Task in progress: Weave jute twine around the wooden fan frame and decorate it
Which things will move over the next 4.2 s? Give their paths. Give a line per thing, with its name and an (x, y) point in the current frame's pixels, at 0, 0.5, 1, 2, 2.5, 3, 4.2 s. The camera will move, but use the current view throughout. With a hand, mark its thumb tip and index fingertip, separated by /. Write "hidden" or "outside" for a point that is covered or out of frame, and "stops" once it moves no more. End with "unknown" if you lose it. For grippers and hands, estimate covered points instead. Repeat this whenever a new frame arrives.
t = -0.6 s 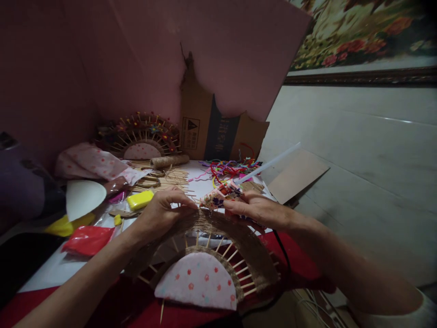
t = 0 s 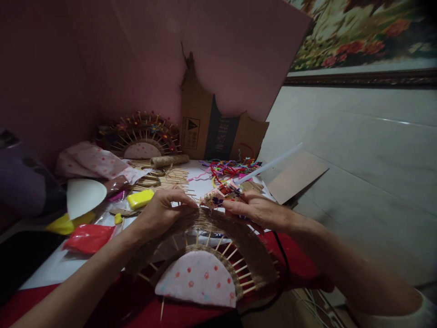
floral-patterned hot glue gun: (224, 194) (224, 195) (223, 195) (226, 192) (269, 165) (259, 190) (251, 194)
right hand: (222, 203)/(237, 220) (223, 206)/(240, 224) (224, 205)/(238, 224) (225, 201)/(238, 220) (264, 171)/(257, 188) (257, 194)/(263, 191) (207, 212)/(204, 210)

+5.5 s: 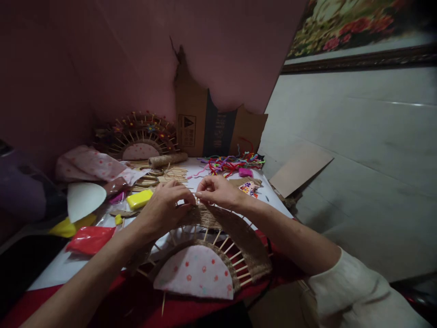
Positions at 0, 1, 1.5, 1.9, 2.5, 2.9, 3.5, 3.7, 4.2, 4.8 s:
left hand: (190, 203)/(193, 206) (194, 207)/(194, 208) (195, 210)/(195, 211) (190, 203)/(193, 205) (192, 203)/(190, 207) (194, 204)/(192, 206) stops
right hand: (196, 195)/(200, 196) (196, 197)/(199, 199) (197, 198)/(200, 199) (196, 198)/(200, 199) (193, 199)/(198, 199) (195, 208)/(197, 199) (197, 199)/(195, 193) (197, 198)/(195, 193) (197, 206)/(195, 193) (195, 212)/(190, 197)

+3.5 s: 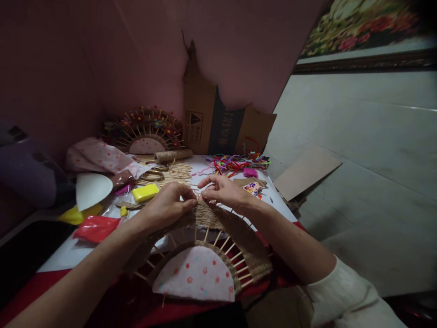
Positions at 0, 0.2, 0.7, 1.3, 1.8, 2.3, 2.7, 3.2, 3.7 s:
left hand: (198, 201)/(196, 208) (197, 200)/(197, 207) (196, 201)/(196, 206) (197, 202)/(197, 206) (193, 199)/(198, 202) (186, 186)/(188, 187) (186, 206)/(179, 208) (184, 202)/(177, 207) (182, 203)/(176, 209)
right hand: (201, 196)/(199, 189) (201, 194)/(200, 189) (201, 202)/(199, 190) (199, 208)/(195, 192) (201, 192)/(198, 188) (201, 202)/(199, 188) (207, 200)/(206, 185) (205, 201)/(204, 186) (234, 178)/(233, 179)

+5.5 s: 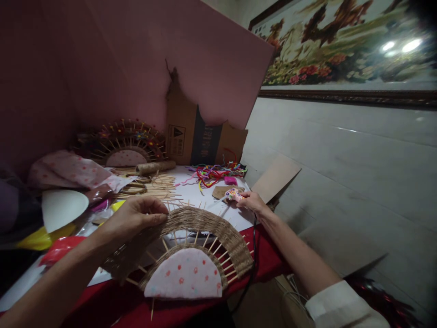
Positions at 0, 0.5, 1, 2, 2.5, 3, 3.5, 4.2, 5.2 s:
floral-patterned hot glue gun: (236, 194) (238, 194) (244, 191) (200, 195) (195, 202) (192, 203) stops
right hand: (238, 205)/(235, 200) (239, 203)/(236, 196) (243, 192)/(244, 192) (200, 208)/(209, 213) (198, 216)/(204, 223) (194, 215)/(204, 225) (196, 217)/(207, 226) (198, 219)/(204, 230) (194, 218)/(199, 229)

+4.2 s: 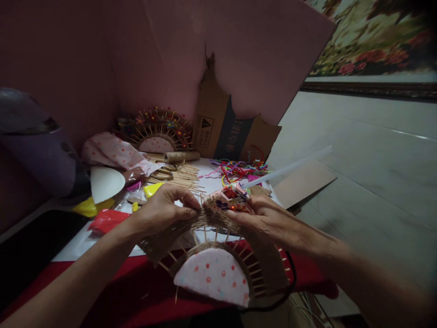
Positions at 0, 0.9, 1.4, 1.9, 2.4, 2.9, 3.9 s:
floral-patterned hot glue gun: (230, 200) (230, 201) (229, 202) (233, 190) (275, 171) (255, 194) (257, 190)
right hand: (232, 216)/(235, 228) (230, 214)/(230, 226) (230, 218)/(228, 226) (230, 205)/(229, 213) (269, 174)/(272, 185) (255, 192)/(259, 188) (209, 207)/(206, 205)

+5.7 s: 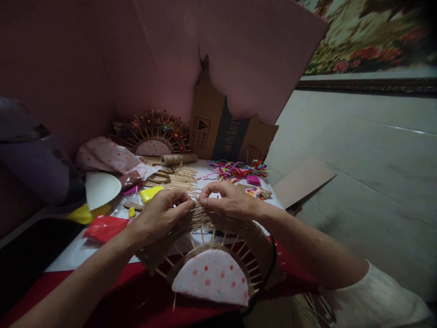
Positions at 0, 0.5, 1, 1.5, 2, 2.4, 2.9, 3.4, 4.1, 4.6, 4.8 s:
jute-woven fan with pink dotted center: (212, 249) (211, 249) (210, 249) (210, 249) (210, 250) (210, 249) (211, 249) (213, 248) (211, 248) (195, 231) (189, 225)
left hand: (196, 202)/(191, 213) (195, 203)/(191, 213) (195, 202)/(192, 213) (193, 203)/(191, 212) (193, 203)/(191, 213) (196, 213)/(195, 208) (194, 198)/(191, 196) (195, 200)/(191, 197) (194, 202)/(191, 195) unknown
right hand: (205, 201)/(202, 205) (203, 200)/(201, 204) (204, 200)/(201, 205) (200, 201)/(199, 206) (202, 210)/(196, 198) (201, 209)/(197, 197) (210, 186)/(207, 188) (211, 193)/(209, 197) (281, 231)/(269, 224) (287, 246)/(277, 247) (285, 247)/(273, 246)

